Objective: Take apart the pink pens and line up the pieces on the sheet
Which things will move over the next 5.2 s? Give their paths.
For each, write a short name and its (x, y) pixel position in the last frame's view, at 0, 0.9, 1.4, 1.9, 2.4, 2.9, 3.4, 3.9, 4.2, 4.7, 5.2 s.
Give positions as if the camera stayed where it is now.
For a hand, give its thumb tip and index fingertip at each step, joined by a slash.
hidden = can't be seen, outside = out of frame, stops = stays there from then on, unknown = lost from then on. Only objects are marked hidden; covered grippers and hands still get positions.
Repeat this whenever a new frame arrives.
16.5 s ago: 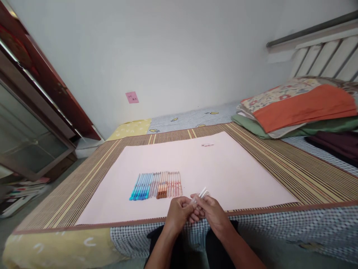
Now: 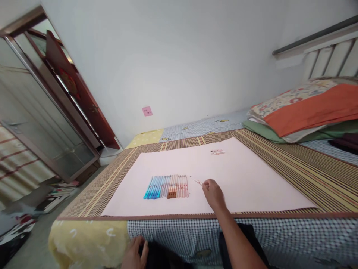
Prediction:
pink pen (patterned barrel): (199, 182) (210, 178) (200, 165) (201, 167) (200, 166) (201, 166) (201, 166) (201, 167) (201, 166) (204, 166) (211, 167)
left hand: (146, 241)/(147, 246) (185, 216)/(186, 225) (189, 167)/(189, 169) (192, 171)/(191, 170) (190, 168)/(191, 175) (192, 168)/(192, 172) (191, 167)/(192, 173) (188, 166)/(191, 174) (191, 167)/(191, 172) (191, 168)/(190, 172) (190, 169)/(188, 170)
right hand: (205, 184)/(204, 185) (218, 176)/(218, 176) (207, 161)/(207, 160) (198, 165)/(199, 170) (196, 165)/(197, 170) (198, 165)/(199, 170) (198, 166)/(198, 169) (198, 167)/(198, 167) (198, 167)/(199, 167) (198, 167)/(200, 166) (206, 167)/(207, 166)

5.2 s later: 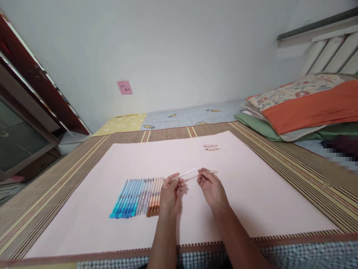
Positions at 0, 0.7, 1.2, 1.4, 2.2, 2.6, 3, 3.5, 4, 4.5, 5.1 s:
pink pen (patterned barrel): (210, 172) (208, 172) (212, 172) (208, 172) (203, 173) (204, 173) (202, 174) (206, 174) (210, 174) stops
white pen refill: (188, 172) (190, 176) (197, 172) (192, 176) (189, 177) (189, 176) (187, 173) (188, 173) (191, 174) (193, 176) (216, 156)
left hand: (181, 176)/(178, 175) (186, 179)/(182, 175) (180, 178)/(178, 175) (179, 175)/(180, 174) (189, 179)/(184, 174) (187, 178)/(182, 174) (182, 176)/(177, 173) (183, 176)/(179, 173) (185, 177)/(180, 174) (189, 179)/(184, 175) (186, 174)/(183, 173)
right hand: (202, 172)/(203, 170) (199, 170)/(199, 172) (205, 168)/(206, 171) (199, 170)/(199, 172) (195, 171)/(194, 176) (196, 171)/(194, 174) (199, 171)/(196, 173) (208, 170)/(202, 170) (198, 169)/(193, 171) (191, 174)/(189, 175) (215, 151)/(220, 155)

